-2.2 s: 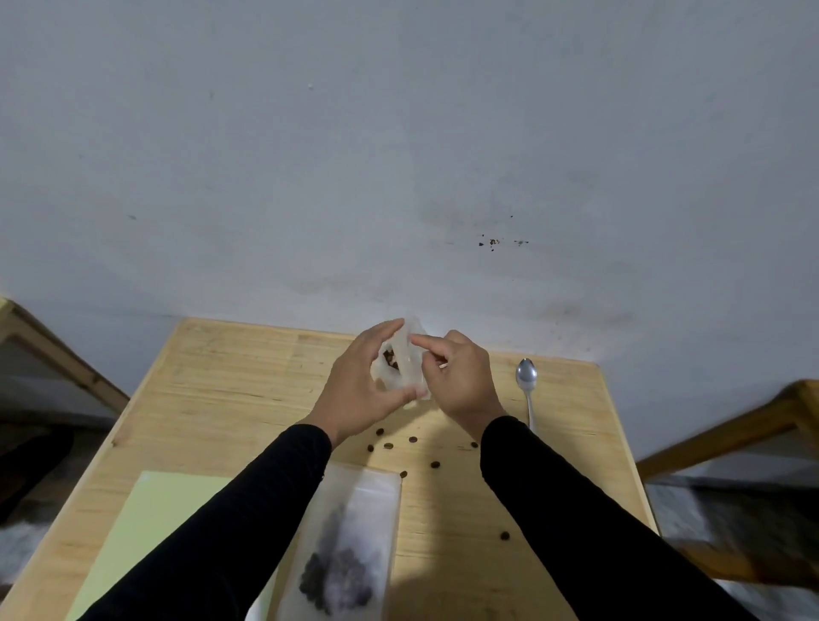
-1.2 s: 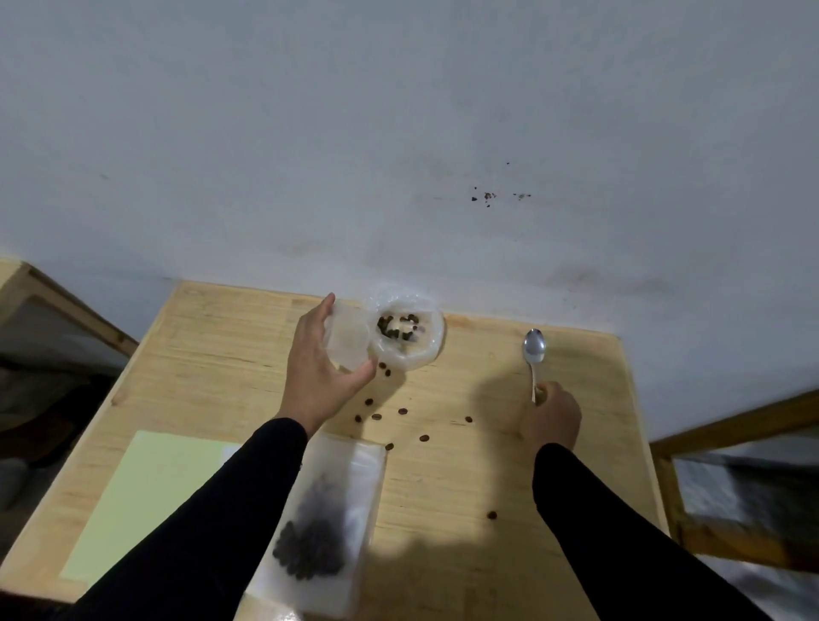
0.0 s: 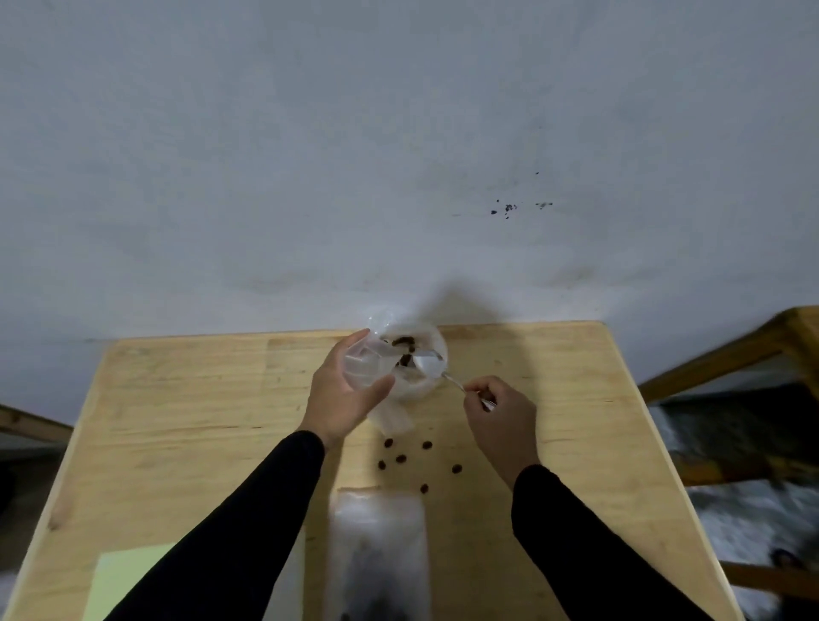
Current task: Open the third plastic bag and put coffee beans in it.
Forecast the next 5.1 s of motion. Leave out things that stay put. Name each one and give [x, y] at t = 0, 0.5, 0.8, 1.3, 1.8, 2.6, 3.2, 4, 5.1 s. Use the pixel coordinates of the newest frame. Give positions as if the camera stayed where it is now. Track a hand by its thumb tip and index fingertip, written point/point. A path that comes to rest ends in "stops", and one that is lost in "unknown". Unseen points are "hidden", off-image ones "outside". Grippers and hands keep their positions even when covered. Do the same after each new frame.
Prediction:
metal spoon: [454, 382] [447, 372] [465, 361] [464, 366] [479, 351] [493, 338] [457, 358] [486, 340] [448, 360]
clear zip bag with coffee beans: [376, 375] [394, 371] [395, 368] [421, 375] [409, 382] [409, 377] [416, 377] [402, 376] [406, 388]
left hand: [402, 379]/[372, 331] [414, 367]/[400, 335] [412, 366]/[395, 331] [441, 379]/[424, 328] [431, 383]/[400, 336] [430, 380]/[403, 330] [440, 383]/[414, 327] [427, 380]/[395, 330] [434, 400]/[405, 339]
right hand: [472, 391]/[464, 392] [460, 379]/[455, 385] [489, 355]/[475, 370] [477, 362]/[460, 368] [504, 347]/[487, 350] [521, 322]/[502, 335] [477, 361]/[461, 359] [519, 333]/[497, 337] [477, 363]/[464, 361]

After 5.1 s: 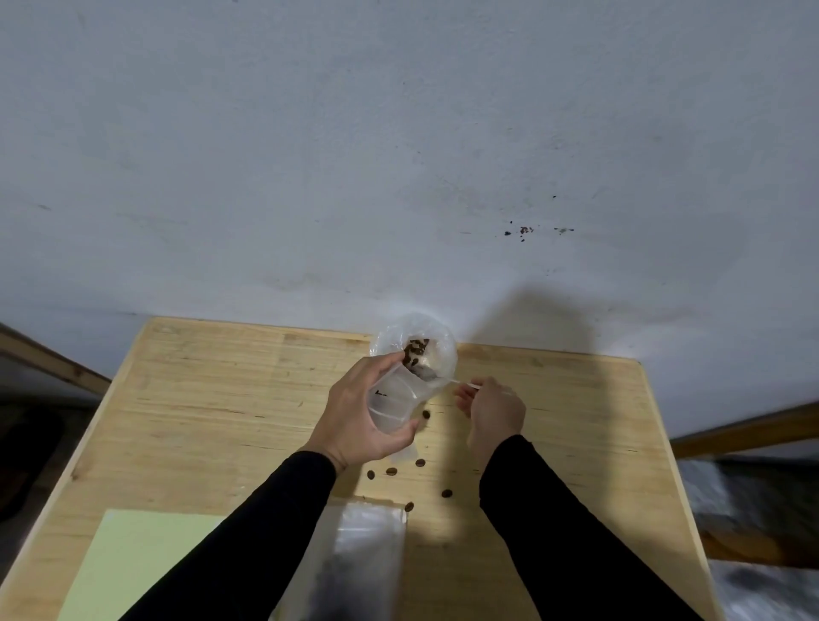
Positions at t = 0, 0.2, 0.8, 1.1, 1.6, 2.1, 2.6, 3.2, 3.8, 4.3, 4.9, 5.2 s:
metal spoon: [450, 380] [454, 380] [452, 375] [472, 370] [481, 366] [458, 362] [452, 364] [546, 426] [567, 418] [564, 434] stops
clear zip bag with coffee beans: [398, 403] [396, 404] [397, 398] [397, 396] [398, 401] [402, 398] [391, 399] [387, 410] [450, 438] [503, 444] [446, 493] [446, 527]
left hand: [423, 420]/[405, 352] [422, 418]/[403, 353] [423, 407]/[402, 342] [425, 407]/[399, 346] [426, 413]/[401, 352] [431, 407]/[398, 344] [414, 401]/[380, 343] [415, 423]/[387, 346] [494, 458]/[440, 372] [573, 496]/[485, 369] [389, 391]/[377, 365] [387, 419]/[384, 419]
right hand: [484, 387]/[470, 383] [477, 384]/[464, 380] [482, 379]/[464, 376] [508, 371]/[487, 368] [521, 369]/[496, 366] [497, 335]/[471, 350] [488, 350]/[465, 358] [537, 456]/[543, 448] [566, 452]/[571, 452] [514, 409]/[508, 412] [511, 404]/[541, 385] [497, 422]/[501, 421]

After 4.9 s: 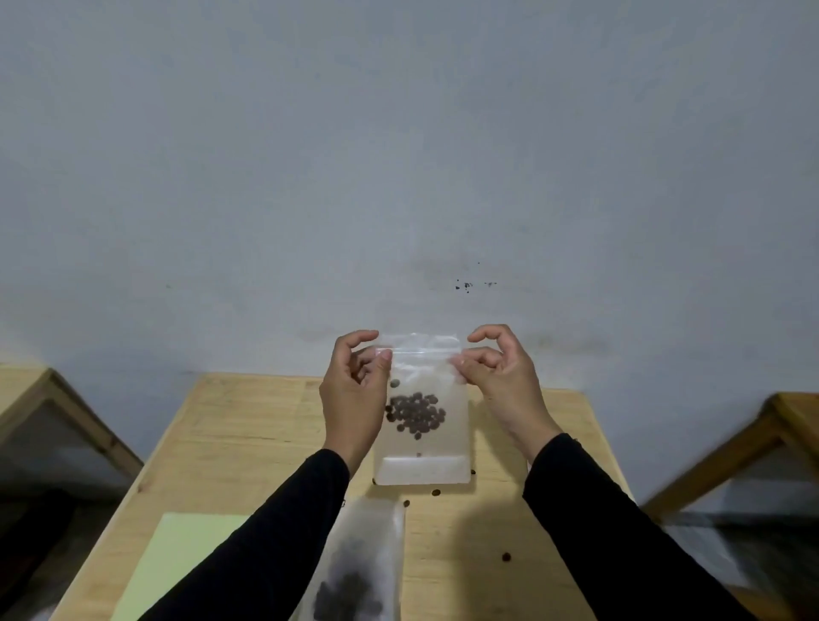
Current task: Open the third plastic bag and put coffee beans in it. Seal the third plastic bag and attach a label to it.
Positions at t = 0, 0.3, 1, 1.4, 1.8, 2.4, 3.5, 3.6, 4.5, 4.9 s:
clear zip bag with coffee beans: [421, 410] [418, 426] [398, 440] [391, 448] [368, 434] [283, 484] [81, 524] [84, 529] [57, 551] [26, 548]
small white sticker label: hidden hidden hidden hidden hidden hidden [192, 593] [192, 598] [68, 510] [68, 500]
left hand: [387, 350]/[381, 334] [386, 366]/[385, 357] [391, 375]/[394, 375] [399, 383]/[394, 385] [369, 367]/[363, 372] [292, 412]/[301, 399] [112, 474]/[119, 463] [118, 477]/[126, 467] [123, 482]/[136, 472] [113, 476]/[117, 465]
right hand: [454, 358]/[467, 343] [445, 361]/[445, 355] [412, 382]/[417, 379] [399, 388]/[405, 388] [383, 390]/[382, 381] [317, 420]/[316, 410] [211, 576]/[216, 582] [213, 583]/[219, 589] [138, 491]/[127, 502] [131, 484]/[137, 475]

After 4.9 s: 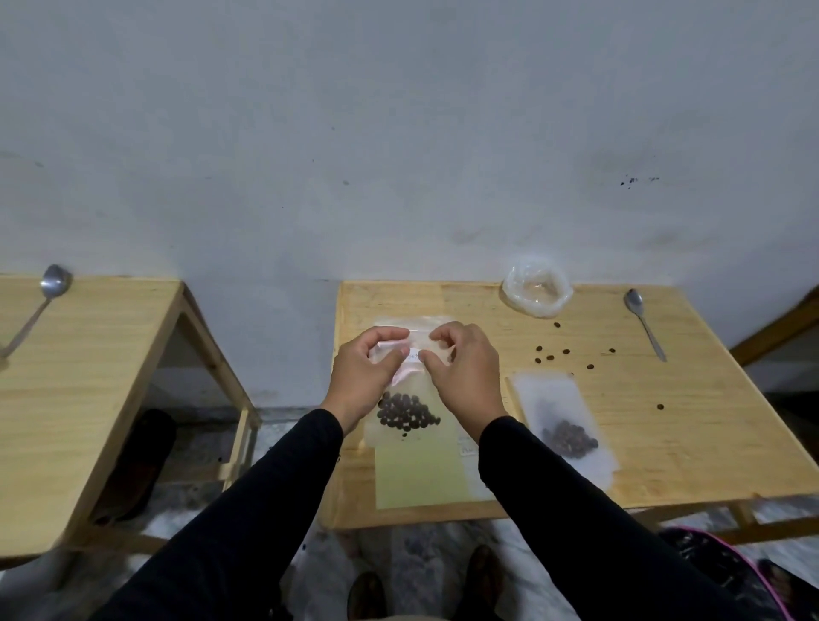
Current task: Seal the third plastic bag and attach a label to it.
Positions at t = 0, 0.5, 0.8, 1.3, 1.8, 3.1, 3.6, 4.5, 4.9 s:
clear zip bag with coffee beans: [409, 388] [420, 374] [430, 353] [420, 310] [415, 325] stops
clear zip bag with coffee beans: [563, 426] [563, 426] [563, 426] [563, 426] [563, 426] [551, 422] [556, 417] [405, 422] [405, 425]
small white sticker label: [417, 353] [420, 340] [431, 321] [414, 286] [412, 309] stops
left hand: [407, 344]/[410, 334] [417, 328]/[424, 316] [424, 317]/[434, 306] [403, 285]/[399, 277] [404, 332]/[396, 321] [542, 415]/[528, 396] [541, 404]/[537, 380] [398, 397]/[404, 379] [399, 400]/[404, 380]
right hand: [424, 349]/[428, 342] [423, 339]/[425, 337] [443, 317]/[442, 316] [436, 316]/[436, 305] [433, 335]/[436, 326] [580, 422]/[583, 422] [582, 416]/[589, 401] [484, 440]/[491, 438] [490, 445]/[484, 451]

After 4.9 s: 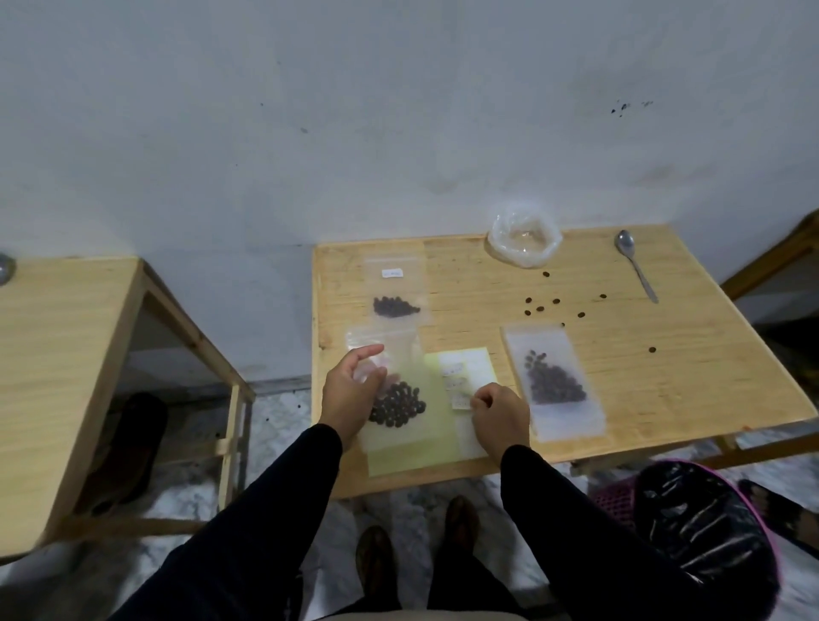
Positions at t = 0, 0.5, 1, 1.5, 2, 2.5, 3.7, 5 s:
clear zip bag with coffee beans: [392, 391] [414, 337] [406, 310] [410, 310] [398, 318] [391, 283] [395, 288] [398, 290]
clear zip bag with coffee beans: [554, 382] [554, 382] [554, 382] [554, 382] [554, 382] [554, 382] [554, 382] [536, 377]
small white sticker label: [465, 402] [408, 304] [405, 279] [405, 275] [396, 280] [387, 257] [394, 270] [395, 272]
left hand: [383, 366]/[387, 345] [405, 315]/[408, 286] [400, 275]/[401, 256] [400, 273]/[404, 257] [380, 267]/[390, 256] [372, 267]/[365, 249] [377, 295]/[368, 266] [537, 372]/[533, 355]
right hand: [481, 403]/[475, 409] [427, 297]/[425, 304] [415, 271]/[416, 268] [405, 274]/[408, 268] [411, 267]/[402, 263] [409, 281]/[408, 275] [410, 299]/[416, 300] [570, 388]/[579, 373]

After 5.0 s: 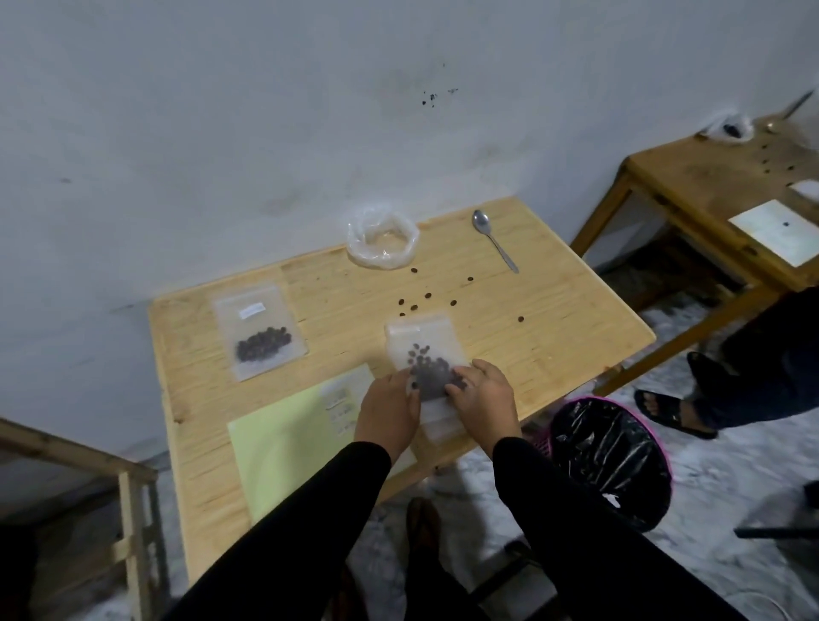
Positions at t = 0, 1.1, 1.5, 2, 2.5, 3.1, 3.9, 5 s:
clear zip bag with coffee beans: [430, 373] [281, 446] [279, 440] [280, 378] [271, 362] [268, 368] [264, 372] [277, 342]
small white sticker label: hidden [346, 422] [330, 410] [236, 352] [227, 331] [223, 334] [214, 329] [249, 307]
left hand: [414, 380]/[409, 361] [256, 438]/[253, 418] [249, 426]/[242, 401] [242, 371]/[227, 333] [214, 334]/[210, 313] [221, 337]/[213, 315] [207, 331]/[205, 323] [237, 332]/[223, 317]
right hand: [450, 383]/[457, 365] [356, 418]/[360, 416] [341, 404]/[339, 416] [254, 343]/[251, 351] [241, 327]/[241, 308] [226, 332]/[224, 325] [222, 322]/[224, 322] [279, 318]/[277, 316]

